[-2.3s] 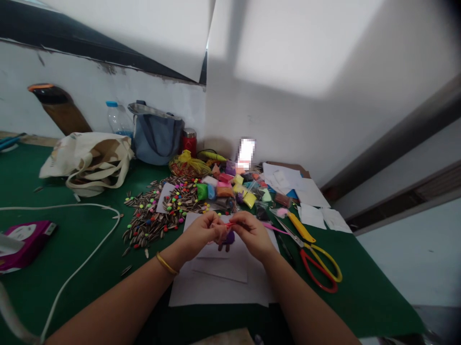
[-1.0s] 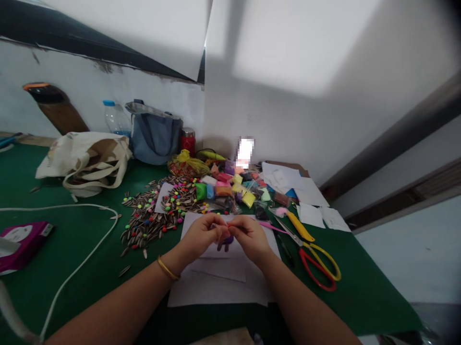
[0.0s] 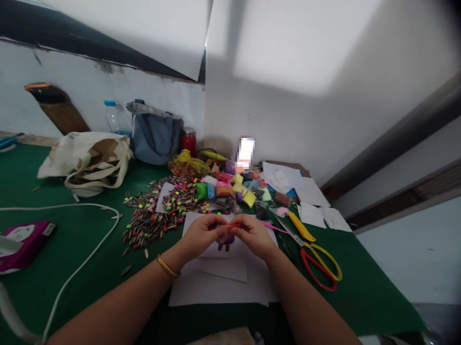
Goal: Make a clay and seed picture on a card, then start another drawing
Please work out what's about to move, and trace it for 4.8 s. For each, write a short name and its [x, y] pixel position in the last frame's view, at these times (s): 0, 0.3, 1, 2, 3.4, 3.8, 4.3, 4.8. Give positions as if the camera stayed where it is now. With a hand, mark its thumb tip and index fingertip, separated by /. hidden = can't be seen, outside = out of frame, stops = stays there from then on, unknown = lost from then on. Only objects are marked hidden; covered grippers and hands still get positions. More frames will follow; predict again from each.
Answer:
small plastic bag of red clay: [228, 232] [250, 214] hidden hidden hidden hidden hidden [251, 212]
sunflower seed with yellow clay tip: hidden hidden [215, 210] [228, 227] [228, 231] stops
left hand: [230, 228]/[229, 227] [198, 206]/[198, 205] [210, 212]/[213, 210] [228, 226]/[229, 228] [212, 244]/[224, 220] [212, 244]/[224, 220] [213, 244]/[224, 220] [200, 210]/[200, 210]
right hand: [232, 227]/[231, 226] [255, 214]/[250, 208] [235, 222]/[229, 215] [230, 229]/[226, 224] [233, 235]/[228, 234] [233, 235]/[228, 234] [233, 233]/[228, 234] [236, 226]/[230, 223]

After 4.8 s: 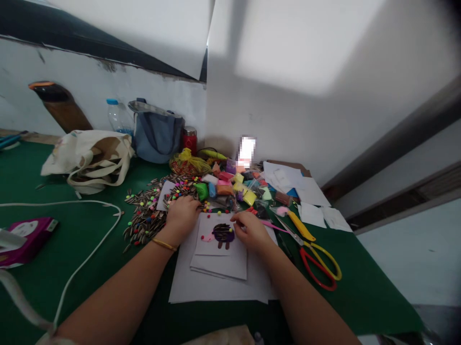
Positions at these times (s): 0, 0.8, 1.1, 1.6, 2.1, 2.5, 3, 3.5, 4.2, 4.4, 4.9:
left hand: [200, 208]/[200, 208] [224, 224]/[225, 225] [223, 225]/[224, 226] [214, 217]/[211, 221] [214, 218]/[212, 221] [213, 218]/[212, 222] [222, 224]/[224, 225] [217, 223]/[222, 218] [213, 220]/[217, 219] stops
right hand: [237, 225]/[230, 222] [229, 225]/[228, 225] [233, 224]/[230, 225] [237, 224]/[235, 226] [236, 226]/[235, 228] [235, 227]/[234, 229] [232, 223]/[229, 223] [235, 233]/[234, 235] [230, 236]/[235, 236] [230, 237]/[236, 236] [234, 235]/[235, 238]

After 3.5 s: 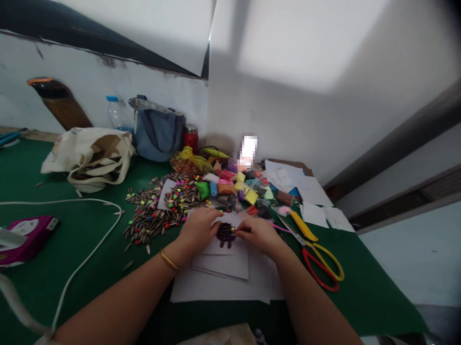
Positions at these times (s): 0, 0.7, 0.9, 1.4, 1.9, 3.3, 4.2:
sunflower seed with yellow clay tip: hidden hidden hidden hidden [207, 208] [228, 223] [233, 227]
left hand: [219, 222]/[224, 217] [214, 219]/[218, 218] [213, 219]/[217, 218] [213, 219]/[217, 218] [207, 211]/[208, 210] [230, 224]/[226, 223] [213, 217]/[212, 219]
right hand: [237, 232]/[236, 234] [231, 236]/[237, 236] [232, 237]/[237, 236] [235, 235]/[236, 238] [234, 235]/[237, 235] [228, 228]/[228, 224] [242, 228]/[237, 229]

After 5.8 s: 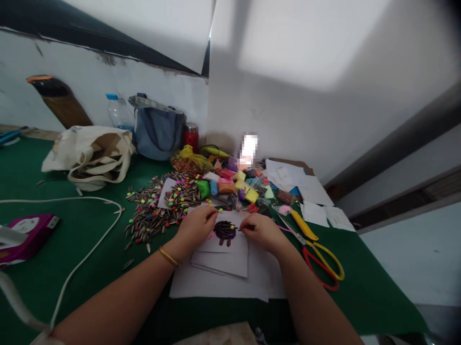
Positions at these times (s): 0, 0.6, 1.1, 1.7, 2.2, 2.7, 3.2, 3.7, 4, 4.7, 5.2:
left hand: [217, 215]/[220, 215] [216, 216]/[217, 220] [210, 212]/[213, 212] [193, 199]/[194, 202] [220, 209]/[220, 213] [231, 224]/[231, 225] [215, 213]/[218, 210] [215, 214]/[218, 212] [215, 215]/[218, 212] [217, 214]/[218, 211] [230, 226]/[231, 226]
right hand: [244, 229]/[239, 230] [239, 230]/[234, 231] [239, 230]/[236, 230] [240, 222]/[240, 225] [231, 225]/[227, 216] [232, 225]/[227, 218] [242, 232]/[237, 230] [241, 233]/[234, 232] [240, 233]/[234, 235] [238, 234]/[234, 235] [229, 231]/[229, 230]

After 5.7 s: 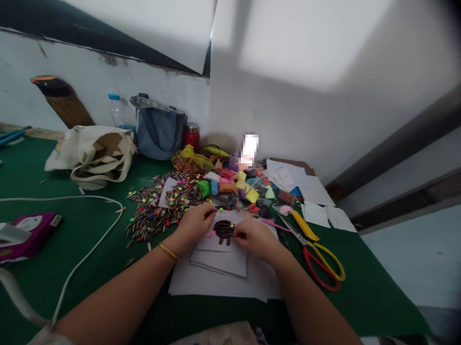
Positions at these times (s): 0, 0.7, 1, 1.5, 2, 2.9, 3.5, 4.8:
small plastic bag of red clay: [254, 209] [254, 209] [254, 209] [254, 209] [251, 208] [251, 211] [231, 215] [227, 223]
left hand: [214, 214]/[218, 213] [215, 216]/[219, 215] [215, 216]/[218, 215] [214, 216]/[218, 215] [211, 217]/[214, 218] [211, 215]/[214, 213] [226, 213]/[227, 206] [228, 221]/[222, 220]
right hand: [238, 238]/[235, 240] [233, 237]/[230, 241] [236, 237]/[236, 234] [238, 235]/[238, 235] [252, 215]/[248, 215] [257, 213]/[252, 204] [235, 220]/[231, 210] [236, 221]/[234, 212]

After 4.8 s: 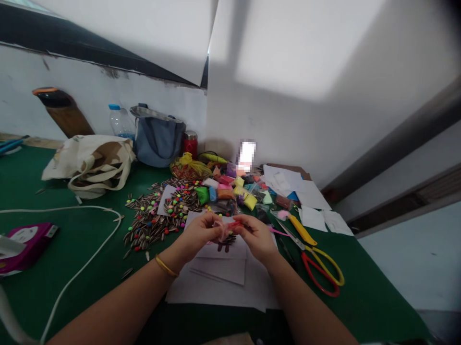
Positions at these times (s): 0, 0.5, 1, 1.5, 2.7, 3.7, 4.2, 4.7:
small plastic bag of red clay: [226, 230] [225, 227] [223, 226] [224, 228] [226, 232] [230, 222] [232, 222] [231, 228]
left hand: [228, 228]/[222, 228] [222, 225]/[223, 223] [218, 223]/[220, 217] [218, 222]/[221, 219] [223, 229]/[220, 231] [227, 232]/[233, 225] [226, 224]/[223, 223] [228, 229]/[232, 229]
right hand: [235, 227]/[233, 219] [233, 227]/[234, 213] [233, 231]/[230, 221] [237, 230]/[233, 229] [235, 231]/[234, 233] [228, 235]/[231, 225] [240, 224]/[235, 223] [237, 224]/[235, 227]

